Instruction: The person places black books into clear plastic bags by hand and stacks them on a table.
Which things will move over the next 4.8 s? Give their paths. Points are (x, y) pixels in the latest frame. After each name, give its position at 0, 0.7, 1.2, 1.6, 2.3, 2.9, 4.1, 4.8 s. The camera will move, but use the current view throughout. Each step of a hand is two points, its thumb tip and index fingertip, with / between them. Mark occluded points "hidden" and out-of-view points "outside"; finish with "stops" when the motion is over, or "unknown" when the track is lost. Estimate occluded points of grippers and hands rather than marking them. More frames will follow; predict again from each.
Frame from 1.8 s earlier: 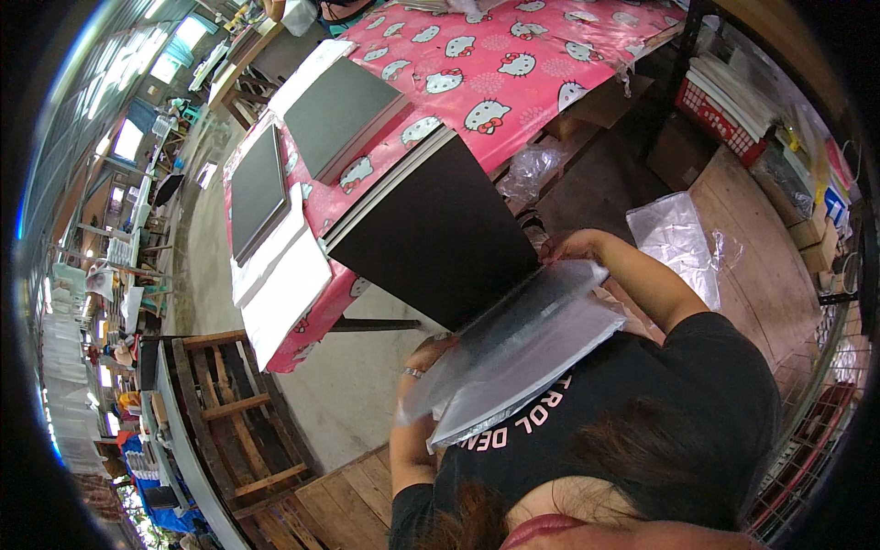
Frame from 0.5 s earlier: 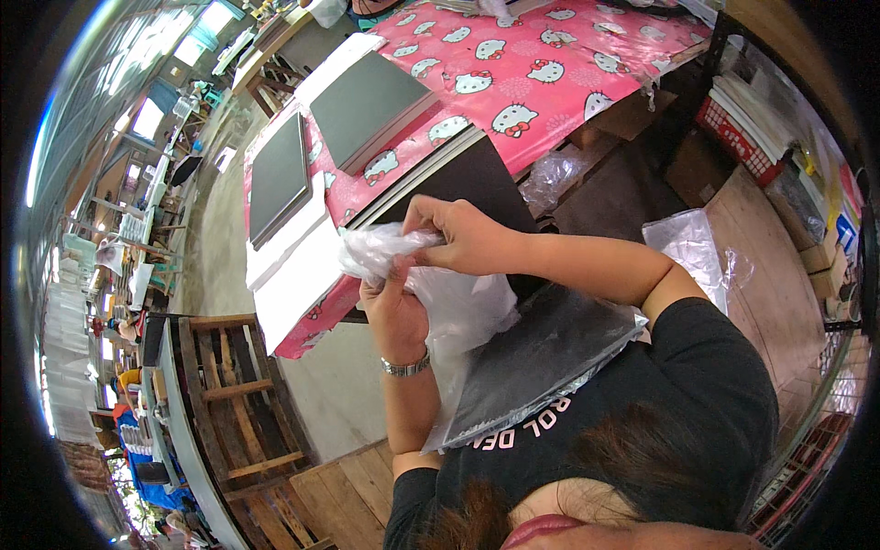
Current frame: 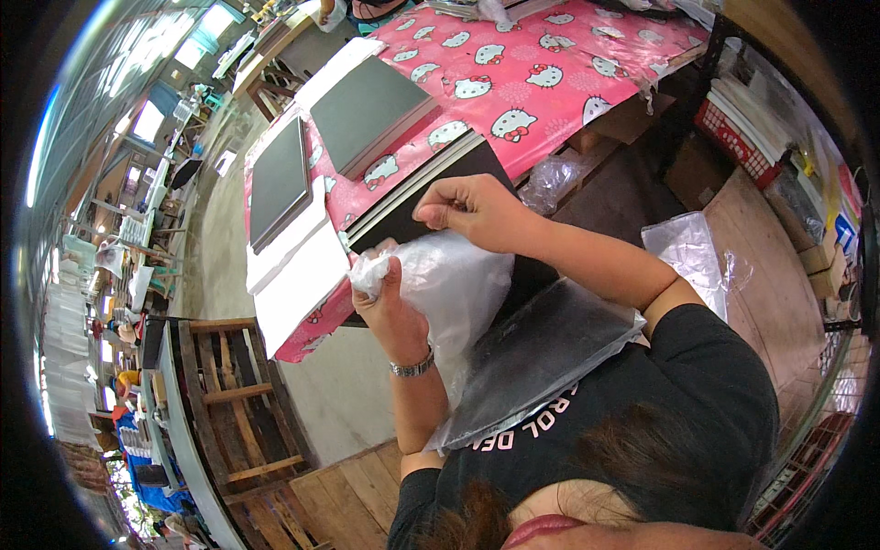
bunch of clear plastic bags: (440, 289) (437, 293) (440, 294) (441, 302) (453, 320) (442, 347) (432, 346) (429, 324)
thin black and white book: (419, 220) (419, 220) (419, 220) (419, 220) (419, 220) (419, 220) (419, 220) (471, 240)
clear plastic bag: hidden hidden hidden hidden hidden (467, 319) (476, 288) (442, 230)
left hand: (395, 260)/(378, 250) (395, 267)/(386, 265) (404, 268)/(387, 265) (415, 274)/(382, 257) (417, 288)/(393, 268) (394, 344)/(398, 325) (394, 345)/(412, 343) (368, 278)/(345, 256)
right hand: (424, 232)/(428, 221) (416, 241)/(427, 243) (419, 241)/(423, 243) (432, 259)/(431, 254) (421, 254)/(433, 264) (498, 299)/(489, 307) (501, 219)/(508, 234) (519, 179)/(488, 155)

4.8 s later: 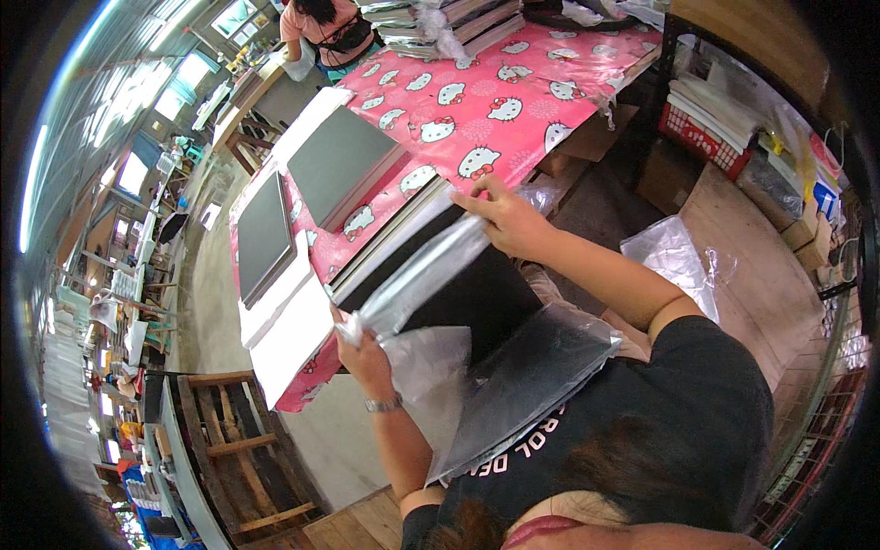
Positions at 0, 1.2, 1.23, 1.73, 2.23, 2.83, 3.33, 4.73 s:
bunch of clear plastic bags: (419, 364) (385, 343) (390, 345) (415, 338) (434, 382) (397, 401) (433, 391) hidden
thin black and white book: (447, 282) (525, 385) stops
thin black and white book: hidden (427, 258) (427, 258) (427, 258) (427, 258) (427, 258) (427, 258) (485, 370)
clear plastic bag: (419, 275) (525, 385) stops
clear plastic bag: hidden hidden hidden hidden (450, 341) (434, 344) (466, 303) (485, 370)
left hand: (357, 326)/(332, 306) (380, 346)/(357, 303) (377, 341)/(352, 299) (388, 315)/(373, 307) (386, 390)/(396, 380) (372, 400)/(394, 381) (400, 396)/(411, 379) (444, 378)/(444, 384)
right hand: (489, 216)/(456, 197) (414, 342)/(377, 296) (410, 333)/(377, 284) (405, 292)/(409, 287) (465, 294)/(470, 303) (488, 296)/(498, 302) (485, 231)/(470, 228) (543, 292)/(539, 293)

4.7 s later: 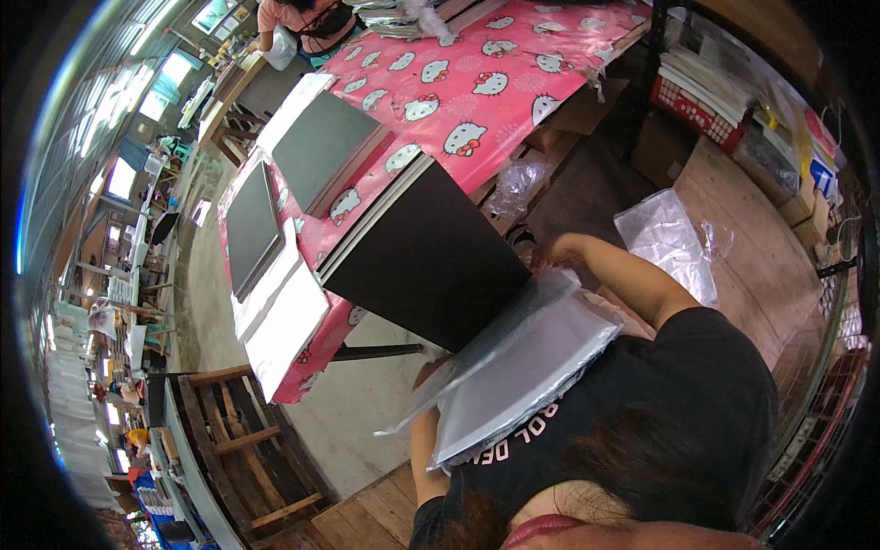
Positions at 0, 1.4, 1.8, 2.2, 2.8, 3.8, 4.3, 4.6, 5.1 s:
bunch of clear plastic bags: hidden (393, 323) (383, 366) (394, 391) (392, 385) (428, 392) (408, 371) (381, 325) (402, 321)
thin black and white book: (481, 351) (521, 368) (521, 368) (521, 368) (521, 368) (521, 368) hidden hidden hidden
thin black and white book: (426, 258) (426, 258) (426, 258) (426, 258) (426, 258) (449, 297) (518, 368) stops
clear plastic bag: (481, 351) (521, 368) (521, 368) (521, 368) (521, 368) (521, 368) hidden hidden hidden
clear plastic bag: hidden hidden (409, 363) (420, 354) (421, 298) (448, 298) (518, 368) stops
left hand: (441, 360)/(442, 366) (376, 304)/(354, 306) (346, 362)/(358, 344) (377, 402)/(398, 395) (352, 369)/(369, 340) (413, 347)/(422, 337) (404, 346)/(400, 334) (368, 318)/(346, 288) (379, 296)/(374, 297)
right hand: (536, 269)/(533, 270) (382, 274)/(394, 277) (450, 347)/(452, 346) (464, 290)/(472, 294) (454, 189)/(438, 197) (524, 256)/(510, 252) (465, 257)/(457, 247) (390, 291)/(360, 259) (391, 279)/(399, 271)

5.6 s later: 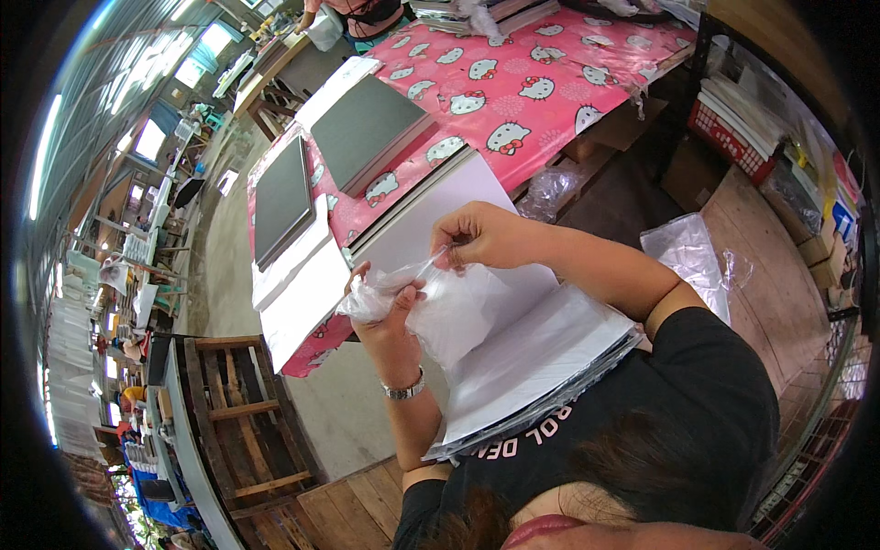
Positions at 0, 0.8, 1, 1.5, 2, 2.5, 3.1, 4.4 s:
bunch of clear plastic bags: (433, 309) (462, 363) (395, 388) (447, 361) (444, 352) (409, 330) (437, 403) (429, 303)
thin black and white book: (447, 206) (447, 206) (447, 206) (447, 206) (447, 206) (456, 257) (478, 306) (544, 363)
clear plastic bag: hidden (490, 299) (444, 348) (485, 268) (479, 255) (444, 242) (478, 305) (544, 363)
left hand: (413, 284)/(375, 265) (440, 366)/(436, 355) (386, 376)/(391, 368) (438, 376)/(426, 374) (410, 344)/(421, 332) (367, 294)/(352, 278) (434, 349)/(443, 350) (396, 274)/(376, 266)
right hand: (434, 270)/(441, 271) (515, 274)/(507, 283) (528, 300)/(528, 303) (512, 195)/(503, 211) (503, 187)/(486, 180) (506, 187)/(483, 170) (554, 266)/(541, 265) (415, 260)/(420, 251)

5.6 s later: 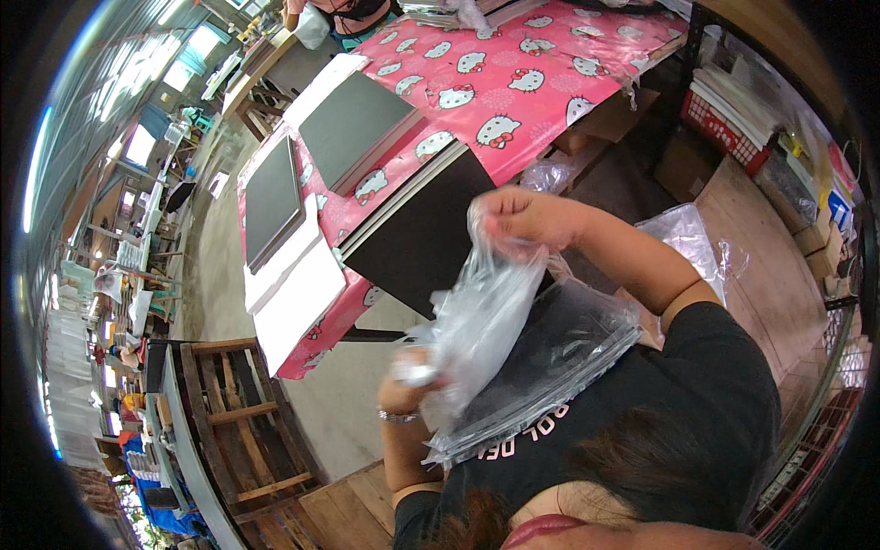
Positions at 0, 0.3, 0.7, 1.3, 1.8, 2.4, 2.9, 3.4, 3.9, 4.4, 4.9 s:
bunch of clear plastic bags: (447, 364) (452, 363) (458, 353) (459, 355) (412, 321) (414, 397) (410, 354) (443, 383) (381, 366) (415, 308) (426, 318)
thin black and white book: (426, 234) (426, 234) (426, 234) (426, 234) (460, 251) (474, 311) (462, 280) (494, 301) (524, 363) stops
clear plastic bag: (488, 296) (482, 273) (485, 263) (488, 254) (417, 229) (472, 307) (455, 265) (494, 301) (524, 363) stops
left hand: (446, 382)/(438, 377) (437, 382)/(438, 377) (443, 371)/(445, 355) (431, 351)/(440, 341) (350, 278)/(338, 265) (406, 346)/(400, 339) (375, 320)/(379, 315) (464, 385)/(463, 388) (345, 346)/(332, 337) (399, 290)/(375, 267) (386, 293)/(377, 279)
right hand: (488, 246)/(493, 260) (510, 224)/(496, 230) (507, 206)/(494, 214) (509, 169)/(482, 154) (485, 173)/(460, 148) (551, 239)/(535, 232) (535, 211)/(524, 202) (566, 271)/(558, 267) (541, 330)/(531, 328) (422, 268)/(414, 256) (409, 267)/(412, 273)

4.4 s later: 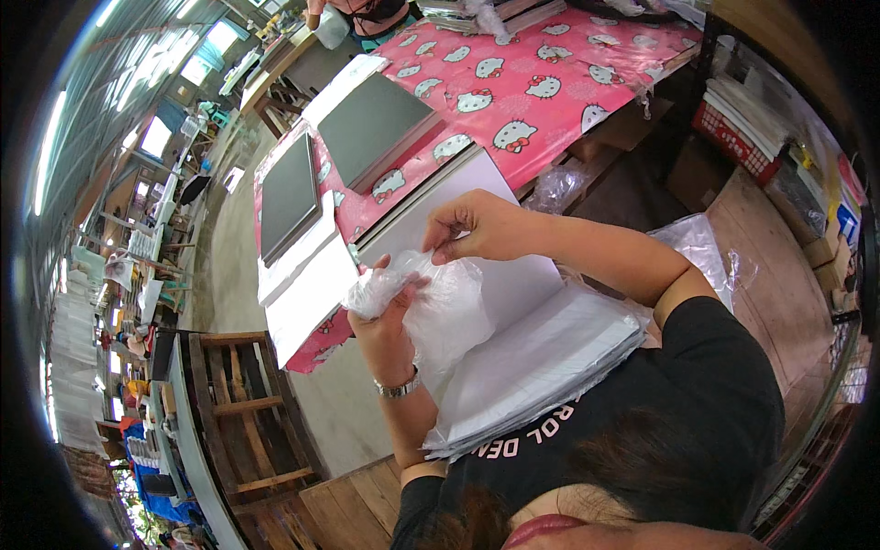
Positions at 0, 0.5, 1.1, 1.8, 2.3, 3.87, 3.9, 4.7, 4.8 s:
bunch of clear plastic bags: (426, 305) (437, 316) (437, 359) (405, 355) (402, 335) (428, 306) (429, 311) (454, 350) (427, 362)
thin black and white book: (461, 206) (461, 206) (461, 206) (461, 206) (463, 258) (551, 356) stops
clear plastic bag: hidden hidden (475, 271) (474, 295) (442, 234) (551, 356) stops
clear plastic bag: hidden hidden hidden hidden hidden hidden hidden (479, 284) (468, 318)
left hand: (411, 288)/(389, 264) (399, 290)/(390, 276) (430, 387)/(434, 367) (368, 347)/(380, 326) (352, 284)/(343, 270) (407, 297)/(388, 270) (406, 294)/(388, 270) (407, 366)/(413, 346) (378, 371)/(389, 348)
right hand: (435, 267)/(426, 254) (422, 265)/(424, 272) (510, 212)/(518, 224) (524, 244)/(527, 240) (491, 180)/(469, 154) (435, 275)/(421, 254) (434, 278)/(425, 263) (483, 223)/(488, 237) (492, 266)/(499, 274)

